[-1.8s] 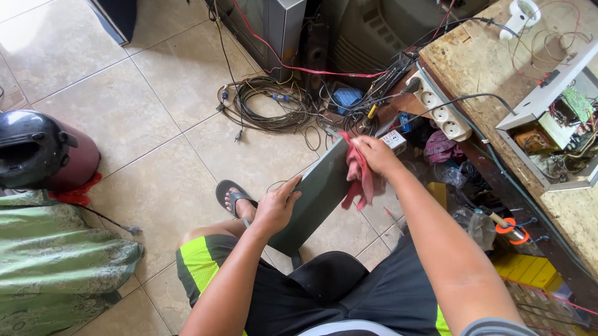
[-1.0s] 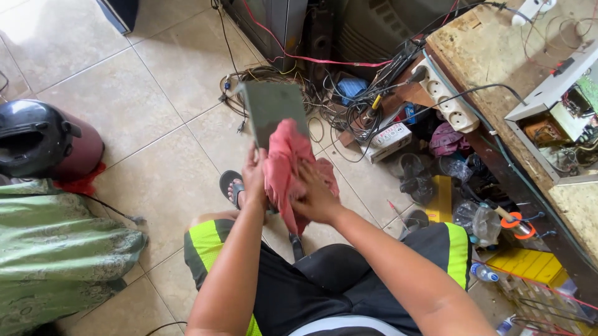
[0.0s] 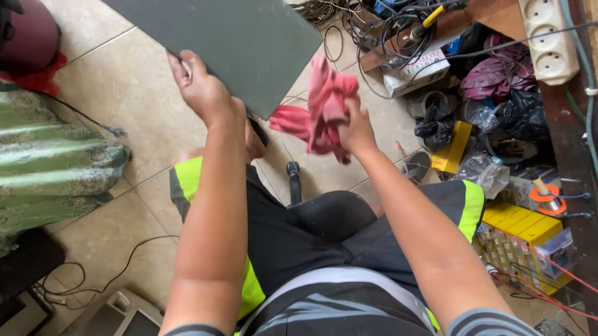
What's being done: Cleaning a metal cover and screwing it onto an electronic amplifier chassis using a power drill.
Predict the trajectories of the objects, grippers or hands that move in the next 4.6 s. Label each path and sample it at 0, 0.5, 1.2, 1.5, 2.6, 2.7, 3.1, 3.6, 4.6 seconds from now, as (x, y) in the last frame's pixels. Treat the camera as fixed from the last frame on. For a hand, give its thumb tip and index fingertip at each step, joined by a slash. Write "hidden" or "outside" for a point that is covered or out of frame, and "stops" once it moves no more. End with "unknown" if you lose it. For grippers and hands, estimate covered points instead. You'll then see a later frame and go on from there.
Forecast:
grey-green metal cover: (224, 39) (178, 10) (178, 37) (198, 47) (375, 56) (443, 90) outside outside outside
pink-red cloth: (320, 112) (323, 35) hidden hidden outside stops
left hand: (190, 60)/(169, 57) (176, 50)/(161, 57) (169, 64)/(154, 74) (177, 63)/(159, 71) (342, 90)/(325, 64) (393, 118)/(383, 85) (557, 225)/(566, 183) outside outside
right hand: (340, 122)/(338, 106) (338, 25)/(338, 23) (300, 116)/(302, 115) (287, 158)/(288, 158) (427, 178)/(423, 168) (465, 196)/(458, 184) outside/(573, 268) outside outside

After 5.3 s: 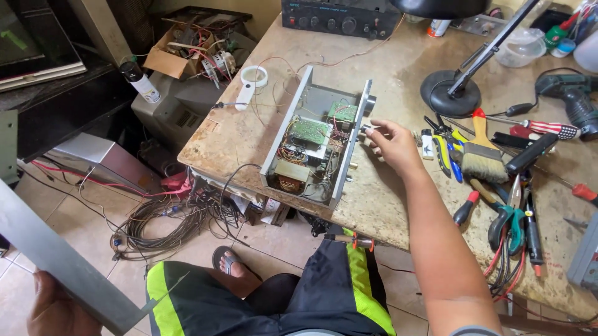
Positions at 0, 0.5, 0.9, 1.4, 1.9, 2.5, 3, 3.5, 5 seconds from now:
grey-green metal cover: (58, 247) (85, 220) (89, 221) (112, 199) (157, 177) (200, 157) (254, 124) (248, 119) (282, 104)
left hand: (38, 273)/(51, 258) (70, 260)/(76, 254) (71, 263)/(73, 255) (79, 237)/(83, 220) (118, 204)/(122, 186) (151, 163)/(155, 152) (215, 104)/(217, 97) (211, 93)/(214, 88) (171, 67)/(170, 67)
right hand: (368, 133)/(369, 123) (366, 136)/(365, 124) (365, 136)/(364, 125) (365, 135)/(364, 124) (368, 134)/(365, 127) (367, 132)/(368, 127) (366, 133)/(367, 127) (386, 81)/(378, 88) (337, 34)/(326, 45)

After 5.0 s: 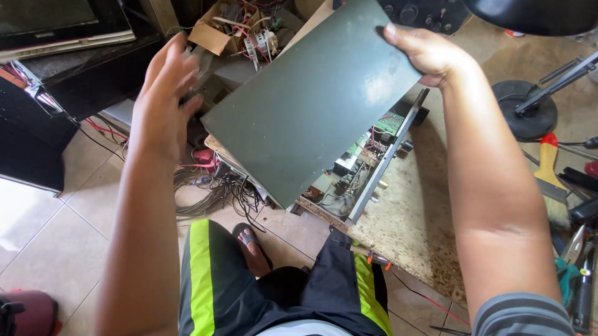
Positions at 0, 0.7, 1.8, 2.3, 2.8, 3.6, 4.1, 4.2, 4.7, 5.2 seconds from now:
grey-green metal cover: (313, 101) (336, 118) (346, 135) (343, 139) (344, 136) (346, 137) (351, 138) (351, 137) (346, 138) (352, 139)
amplifier chassis with knobs: (360, 168) (360, 168) (360, 168) (360, 168) (360, 168) (360, 168) (395, 156) (393, 157) (383, 169) (391, 167)
left hand: (190, 60)/(194, 55) (270, 163)/(251, 157) (287, 178)/(269, 180) (287, 174)/(268, 177) (288, 170)/(272, 175) (291, 173)/(271, 172) (296, 182)/(269, 176) (297, 183)/(270, 176) (289, 188)/(271, 166) (290, 192)/(274, 175)
right hand: (387, 30)/(373, 39) (380, 51)/(380, 57) (376, 73)/(375, 81) (375, 75)/(378, 85) (375, 72)/(380, 88) (377, 75)/(380, 83) (379, 81)/(382, 85) (380, 82)/(383, 85) (390, 82)/(404, 64) (352, 235)/(368, 216)

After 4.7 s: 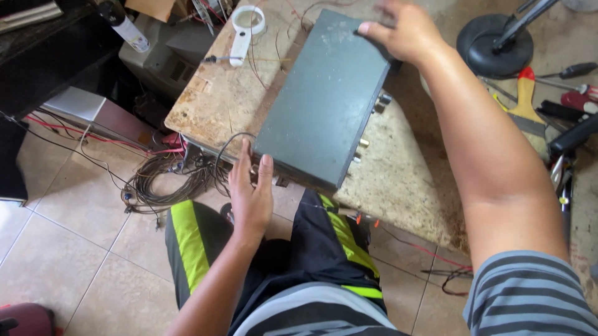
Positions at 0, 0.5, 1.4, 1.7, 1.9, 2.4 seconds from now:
grey-green metal cover: (322, 98) (328, 98) (350, 94) (353, 94) stops
amplifier chassis with knobs: (364, 126) (369, 117) (390, 94) (396, 85) stops
left hand: (268, 160)/(245, 139) (269, 164)/(250, 148) (314, 159)/(293, 162) (316, 171)/(305, 163) (318, 178)/(297, 159) (418, 202)/(414, 186)
right hand: (362, 28)/(376, 5) (340, 199)/(354, 177) (394, 168)/(400, 157) (410, 161)/(411, 152) (416, 181)/(429, 162) outside

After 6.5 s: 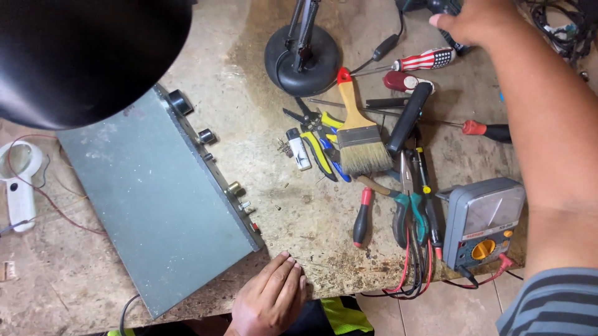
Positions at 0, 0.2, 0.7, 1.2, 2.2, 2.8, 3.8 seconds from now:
teal cordless drill: (439, 13) outside outside (535, 193) outside outside outside
left hand: (307, 280)/(303, 268) (306, 278)/(301, 269) (302, 279)/(297, 269) (292, 296)/(282, 295) (285, 296)/(280, 291) outside/(269, 323) outside
right hand: (431, 18)/outside (429, 28)/outside (463, 14)/outside (514, 260)/(495, 206) outside outside outside

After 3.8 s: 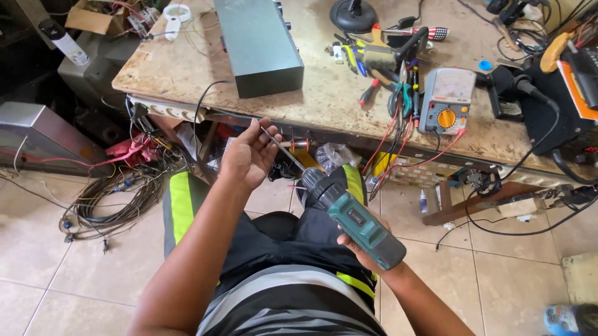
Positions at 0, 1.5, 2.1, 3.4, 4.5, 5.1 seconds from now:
teal cordless drill: (358, 224) (302, 191) (292, 181) (285, 186) (303, 207) (342, 217)
left hand: (254, 119)/(267, 121) (238, 95)/(249, 72) (237, 96)/(249, 73) (229, 100)/(249, 72) (249, 96)/(247, 71) (249, 97)/(242, 75)
right hand: (344, 232)/(349, 222) (286, 200)/(295, 196) (277, 193)/(284, 185) (269, 195)/(280, 187) (308, 205)/(310, 183) (322, 221)/(333, 213)

